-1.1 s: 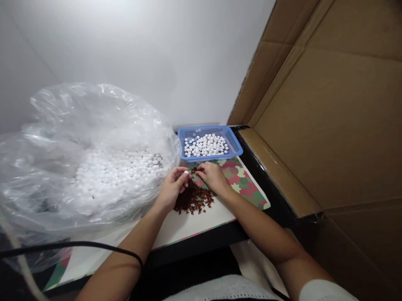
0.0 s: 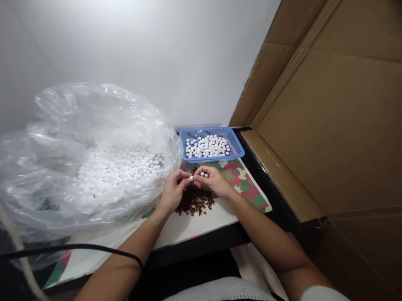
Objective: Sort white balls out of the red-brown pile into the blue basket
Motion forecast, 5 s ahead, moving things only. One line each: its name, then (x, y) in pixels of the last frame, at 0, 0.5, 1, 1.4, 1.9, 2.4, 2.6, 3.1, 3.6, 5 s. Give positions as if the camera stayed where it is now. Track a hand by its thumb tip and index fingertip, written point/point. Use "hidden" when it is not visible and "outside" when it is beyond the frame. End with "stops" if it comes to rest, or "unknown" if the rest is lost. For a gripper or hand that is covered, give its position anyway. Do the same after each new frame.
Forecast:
handful of small white balls: (203, 175) (204, 175) (203, 176) (199, 176) (199, 176) (205, 175) (205, 176) (204, 178) (210, 153) hidden
left hand: (193, 178)/(192, 179) (191, 179)/(193, 178) (190, 180)/(193, 179) (192, 176)/(184, 171) (188, 173)/(190, 167) (194, 178)/(192, 176) (193, 178)/(191, 177) (191, 177)/(189, 178) (163, 160)/(162, 161) unknown
right hand: (193, 177)/(196, 178) (194, 179)/(196, 179) (194, 180)/(195, 180) (194, 176)/(193, 174) (196, 178)/(194, 177) (194, 174)/(194, 174) (194, 174)/(194, 175) (193, 176)/(190, 176) (199, 156)/(202, 153) (207, 169)/(202, 172)

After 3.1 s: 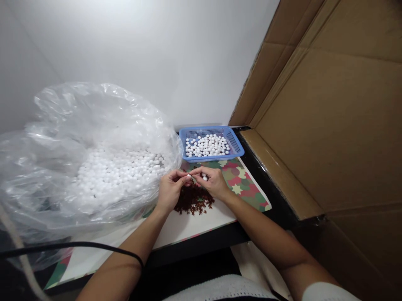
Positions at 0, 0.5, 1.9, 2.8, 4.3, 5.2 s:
handful of small white balls: (204, 177) (210, 152) hidden hidden hidden hidden
handful of small white balls: hidden hidden hidden (185, 174) (183, 182) (188, 180)
left hand: (191, 176)/(189, 178) (163, 160)/(162, 160) unknown
right hand: (193, 176)/(190, 175) (199, 155)/(202, 152) (206, 168)/(202, 171) (195, 177)/(196, 176) (204, 167)/(199, 167) (199, 169)/(200, 169)

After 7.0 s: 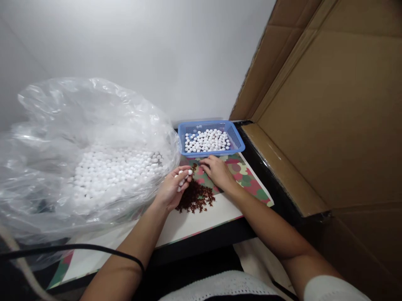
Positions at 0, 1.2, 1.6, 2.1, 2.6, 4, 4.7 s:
right hand: (202, 165)/(199, 165) (192, 174)/(192, 175) (189, 176)/(190, 177) (197, 172)/(197, 173) (195, 174)/(194, 174) (195, 173)/(196, 174) (193, 174)/(191, 169)

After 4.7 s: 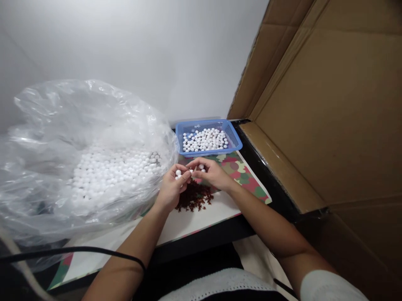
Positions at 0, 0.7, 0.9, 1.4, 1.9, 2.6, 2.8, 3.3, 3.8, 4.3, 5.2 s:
left hand: (192, 171)/(187, 172) (185, 169)/(185, 169) (182, 166)/(185, 171) (189, 171)/(189, 174) (191, 171)/(189, 175) (190, 170)/(187, 173) (190, 170)/(186, 174) (187, 167)/(186, 172) stops
right hand: (191, 173)/(190, 168) (195, 182)/(191, 183) (196, 178)/(193, 180) (194, 172)/(195, 173) (193, 174)/(195, 174) (191, 173)/(192, 173) (190, 174)/(192, 173) (192, 168)/(193, 168) (197, 174)/(195, 175) (190, 173)/(192, 173) (189, 173)/(190, 170)

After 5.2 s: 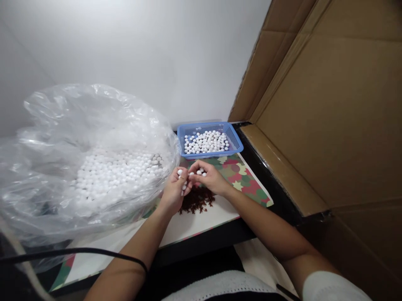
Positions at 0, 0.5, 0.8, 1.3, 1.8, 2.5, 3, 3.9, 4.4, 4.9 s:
handful of small white balls: (182, 177) (179, 180) (180, 177) (181, 176) (183, 177) (182, 177) (183, 177) (178, 180) (176, 184) (178, 184)
small bunch of capped white balls: (200, 172) (198, 175) (201, 172) (205, 169) (212, 163) (205, 169) (205, 171) (197, 167) hidden hidden
left hand: (189, 169)/(187, 174) (183, 166)/(183, 168) (186, 169)/(186, 168) (189, 171)/(190, 167) (187, 170)/(189, 172) (191, 172)/(189, 173) (193, 173)/(192, 173) (188, 170)/(187, 175) (180, 167)/(184, 169) (185, 172)/(187, 169)
right hand: (190, 175)/(192, 172) (193, 180)/(190, 178) (195, 176)/(195, 176) (196, 174)/(195, 170) (203, 161)/(202, 159) (196, 172)/(199, 169) (193, 175)/(196, 175) (191, 169)/(191, 166) (198, 154)/(193, 154) (195, 175)/(193, 174)

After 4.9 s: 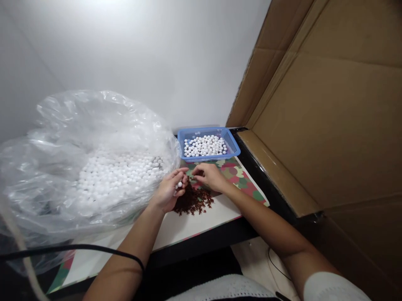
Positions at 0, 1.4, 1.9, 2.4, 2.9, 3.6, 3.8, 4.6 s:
handful of small white balls: (179, 185) (187, 176) (189, 176) (189, 177) (189, 179) (190, 178) (188, 177) (192, 155)
left hand: (186, 173)/(187, 170) (191, 173)/(191, 173) (193, 174)/(192, 175) (192, 175)/(192, 175) (195, 177)/(193, 177) (195, 177)/(192, 180) (193, 174)/(190, 176) (194, 156)/(195, 152)
right hand: (194, 177)/(193, 176) (198, 172)/(197, 170) (197, 169)/(197, 175) (196, 173)/(199, 176) (195, 177)/(197, 177) (193, 177)/(198, 176) (199, 171)/(201, 171) (200, 175)/(200, 170)

